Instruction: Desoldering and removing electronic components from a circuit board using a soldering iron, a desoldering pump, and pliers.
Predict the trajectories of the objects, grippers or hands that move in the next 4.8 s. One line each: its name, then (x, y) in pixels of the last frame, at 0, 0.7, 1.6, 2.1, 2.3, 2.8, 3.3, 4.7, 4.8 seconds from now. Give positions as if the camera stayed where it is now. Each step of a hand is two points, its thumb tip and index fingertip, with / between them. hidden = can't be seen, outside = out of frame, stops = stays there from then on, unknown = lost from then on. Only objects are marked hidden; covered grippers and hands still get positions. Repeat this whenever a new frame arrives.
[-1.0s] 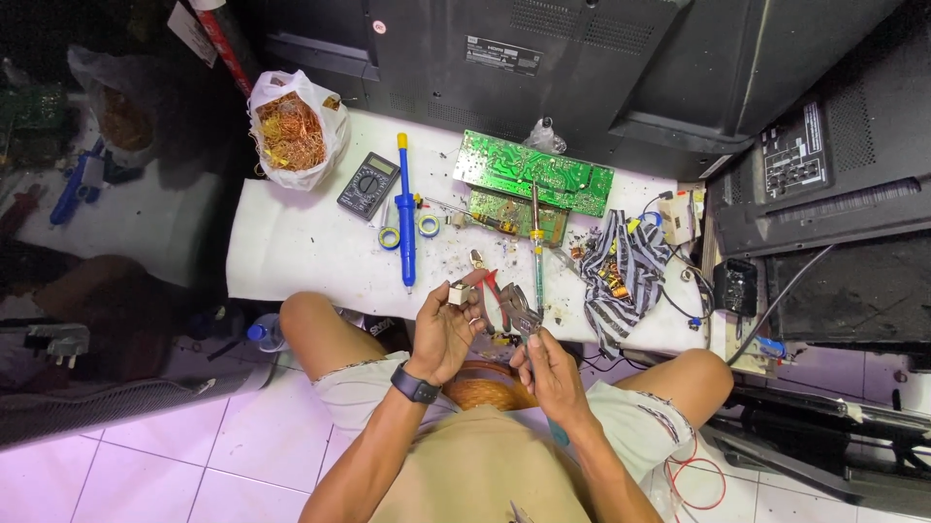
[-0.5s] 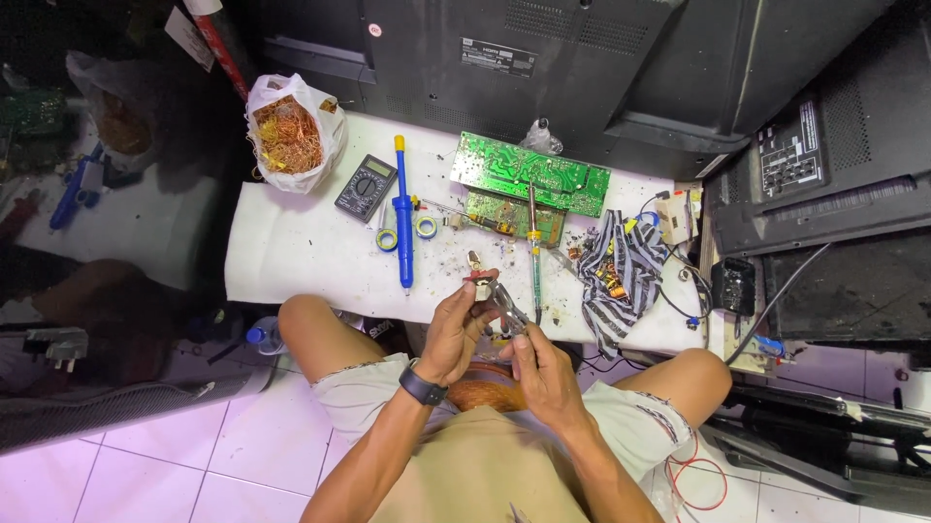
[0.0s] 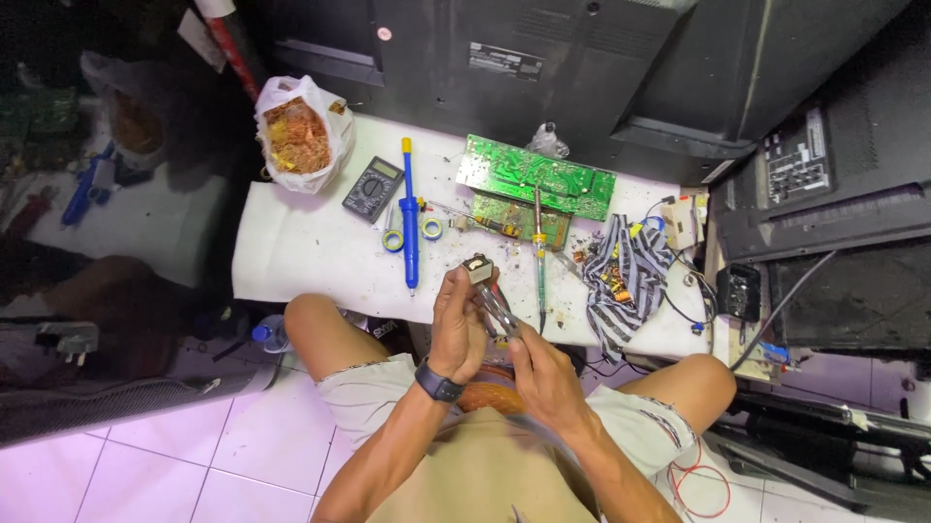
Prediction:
green-handled adjustable wrench: (500, 317) (529, 317) (535, 312) (551, 324) (598, 312) (564, 315) (551, 313) (541, 349) (541, 351)
small white-taped transformer: (479, 269) (490, 282) (497, 279) (503, 300) (489, 291) (501, 286) (502, 273) (510, 302) (509, 304)
left hand: (462, 272)/(473, 273) (474, 278)/(496, 278) (486, 280)/(505, 281) (511, 307)/(503, 289) (493, 299)/(486, 280) (507, 298)/(497, 274) (500, 276)/(507, 269) (505, 306)/(512, 290) (504, 309)/(511, 293)
right hand: (517, 342)/(506, 324) (528, 335)/(523, 333) (539, 331)/(525, 346) (561, 329)/(535, 355) (612, 316)/(573, 306) (576, 325)/(536, 322) (561, 319)/(524, 325) (543, 352)/(536, 360) (540, 354)/(535, 364)

